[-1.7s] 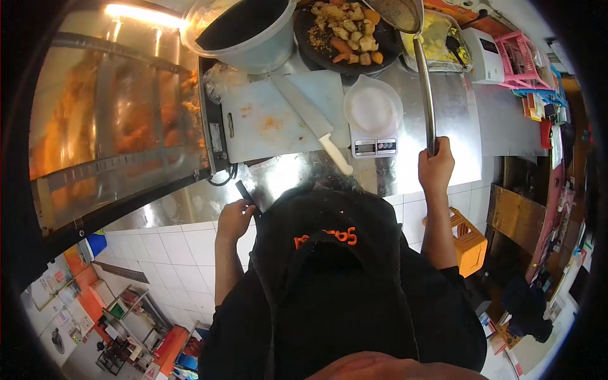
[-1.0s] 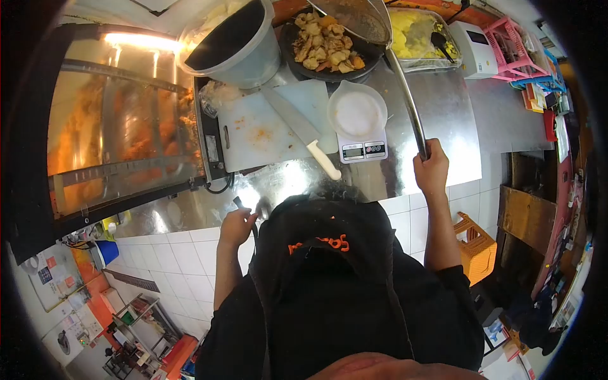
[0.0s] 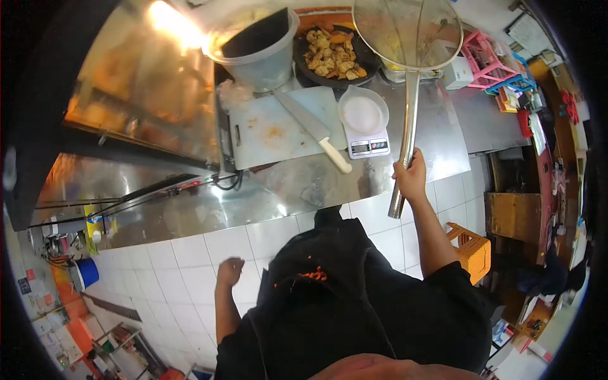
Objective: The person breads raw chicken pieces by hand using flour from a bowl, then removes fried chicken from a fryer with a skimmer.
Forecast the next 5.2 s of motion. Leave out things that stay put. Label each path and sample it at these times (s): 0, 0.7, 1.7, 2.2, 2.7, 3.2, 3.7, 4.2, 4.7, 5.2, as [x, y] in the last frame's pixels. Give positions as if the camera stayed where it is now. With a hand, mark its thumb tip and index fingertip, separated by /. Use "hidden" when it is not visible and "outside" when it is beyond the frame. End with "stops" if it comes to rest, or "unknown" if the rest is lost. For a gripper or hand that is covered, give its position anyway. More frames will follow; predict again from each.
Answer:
long-handled metal mesh skimmer: [410, 62] [164, 275] [93, 302] [80, 301] [73, 297] [71, 283] [76, 278] [71, 280] stops
left hand: [242, 264]/[241, 264] [199, 351]/[201, 350] [147, 362]/[151, 364] [142, 354]/[147, 357] [104, 339]/[106, 339] [78, 331]/[78, 329] [80, 336]/[81, 334] [77, 326]/[77, 324] [72, 318]/[73, 317] [72, 330]/[72, 329]
right hand: [397, 165]/[403, 157] [240, 325]/[236, 316] [99, 314]/[99, 313] [84, 307]/[84, 306] [76, 306]/[77, 305] [76, 301]/[76, 298] [80, 299]/[81, 298] [75, 299]/[76, 299] [74, 313]/[73, 312] [72, 332]/[72, 329]

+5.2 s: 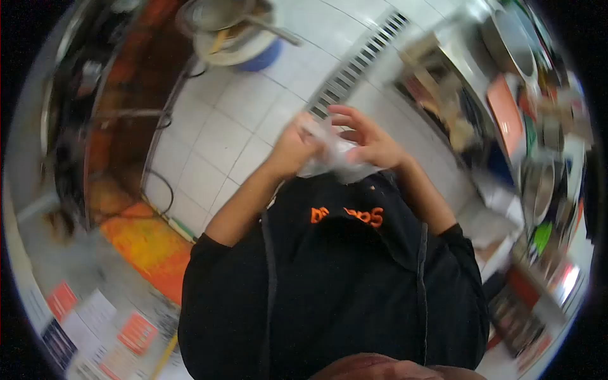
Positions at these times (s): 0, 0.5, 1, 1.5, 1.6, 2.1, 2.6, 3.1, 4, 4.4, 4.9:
left hand: [327, 144]/[323, 135] [485, 182]/[486, 181] [528, 182]/[527, 182] [550, 177]/[548, 175] [551, 179]/[549, 178] [557, 212]/[555, 211] [563, 224]/[566, 221] [551, 233]/[549, 232] [546, 241]/[548, 240] [546, 244]/[546, 244] [539, 234]/[537, 235]
right hand: [351, 144]/[336, 111] [497, 230]/[493, 225] [511, 239]/[505, 228] [492, 197]/[490, 193] [496, 201]/[493, 196] [543, 232]/[540, 230] [554, 232]/[553, 232] [547, 235]/[548, 237] [553, 233]/[555, 228] [550, 228]/[550, 221] [541, 205]/[537, 201]

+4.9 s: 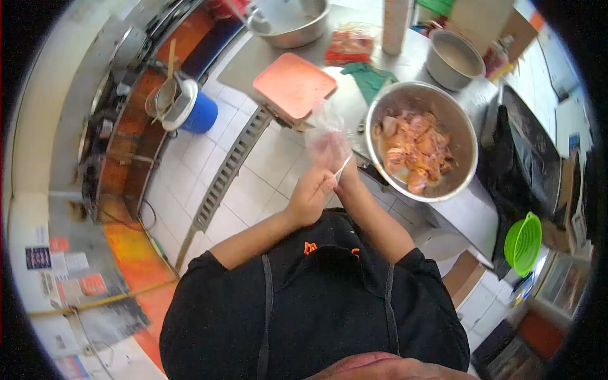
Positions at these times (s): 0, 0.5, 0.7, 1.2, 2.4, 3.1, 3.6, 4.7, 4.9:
clear plastic bag of seasoned flour: hidden hidden hidden [297, 124] [266, 140] [145, 129] [169, 132] [217, 137] [207, 144]
left hand: [333, 183]/[333, 187] [223, 168]/[228, 173] [229, 170]/[233, 173] [280, 169]/[280, 169] [249, 167]/[247, 165] [124, 130]/[136, 133] [132, 117]/[138, 115] [186, 137]/[189, 142] [184, 140]/[187, 145]
right hand: [333, 133]/[314, 130] [224, 146]/[229, 159] [237, 155]/[238, 169] [301, 148]/[302, 154] [283, 140]/[285, 142] [145, 109]/[150, 95] [140, 104]/[144, 103] [265, 87]/[262, 89] [243, 99]/[240, 100]

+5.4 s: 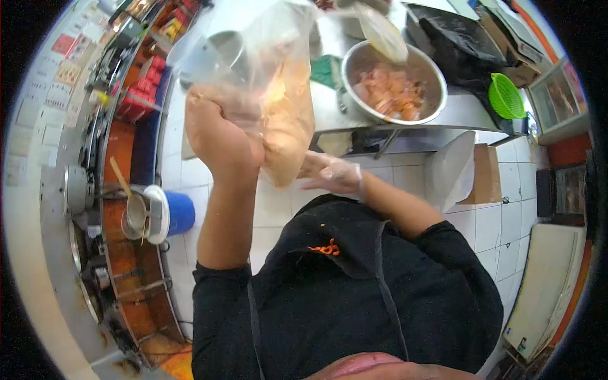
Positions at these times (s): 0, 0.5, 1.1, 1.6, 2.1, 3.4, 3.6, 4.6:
clear plastic bag of seasoned flour: [280, 100] [451, 22] [433, 22] [410, 36] [425, 29] [416, 30] [416, 25] [409, 28]
left hand: [217, 95]/[223, 87] outside [367, 11]/[370, 22] [366, 20]/[364, 21] [410, 19]/[395, 2] [407, 12]/[391, 5] [408, 8]/[392, 1] [387, 73]/[377, 66]
right hand: [322, 168]/[294, 151] [463, 38]/[460, 26] [460, 22]/[451, 3] [440, 21]/[423, 2] [435, 20]/[409, 0] [429, 11]/[409, 2] [428, 7]/outside [436, 16]/[434, 13]

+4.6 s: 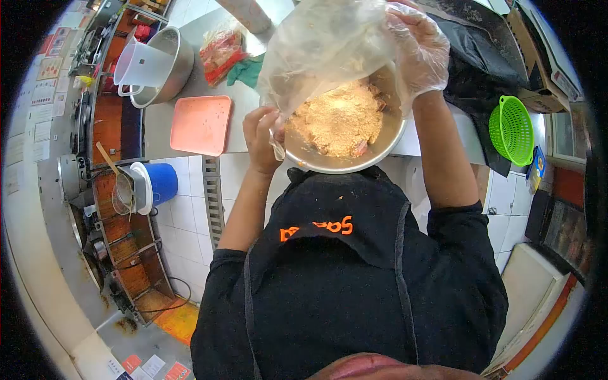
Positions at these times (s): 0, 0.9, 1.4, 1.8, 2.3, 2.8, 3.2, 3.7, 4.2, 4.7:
clear plastic bag of seasoned flour: [325, 47] [334, 57] [412, 23] [270, 54] [185, 332] [262, 373] [291, 370] [329, 370] outside hidden
left hand: [285, 125]/[275, 112] [304, 123]/[300, 116] [250, 185]/[228, 173] [252, 309]/[246, 308] [298, 369]/[303, 364] [300, 360]/[302, 357] outside outside outside outside
right hand: [385, 21]/[386, 12] [395, 40]/[400, 28] [450, 63]/[444, 60] [330, 124]/[326, 110] [203, 315]/[202, 316] [258, 368]/[260, 368] [280, 364]/[283, 366] [315, 368]/[316, 364] outside outside

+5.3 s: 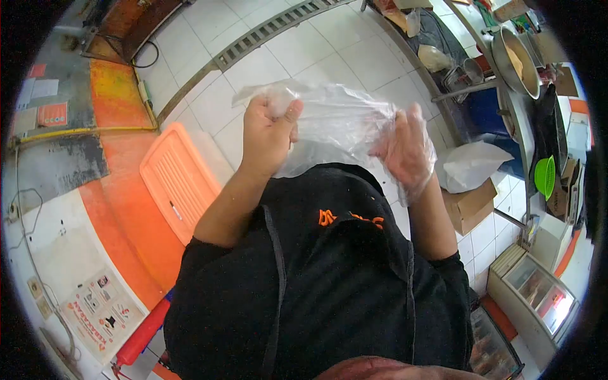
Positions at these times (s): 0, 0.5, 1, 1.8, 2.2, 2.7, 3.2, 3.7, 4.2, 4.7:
left hand: [301, 104]/[288, 102] [431, 36]/[417, 30] [538, 69]/[536, 72] unknown
right hand: [389, 117]/[379, 115] [442, 62]/[441, 73] [542, 113]/[541, 110] unknown

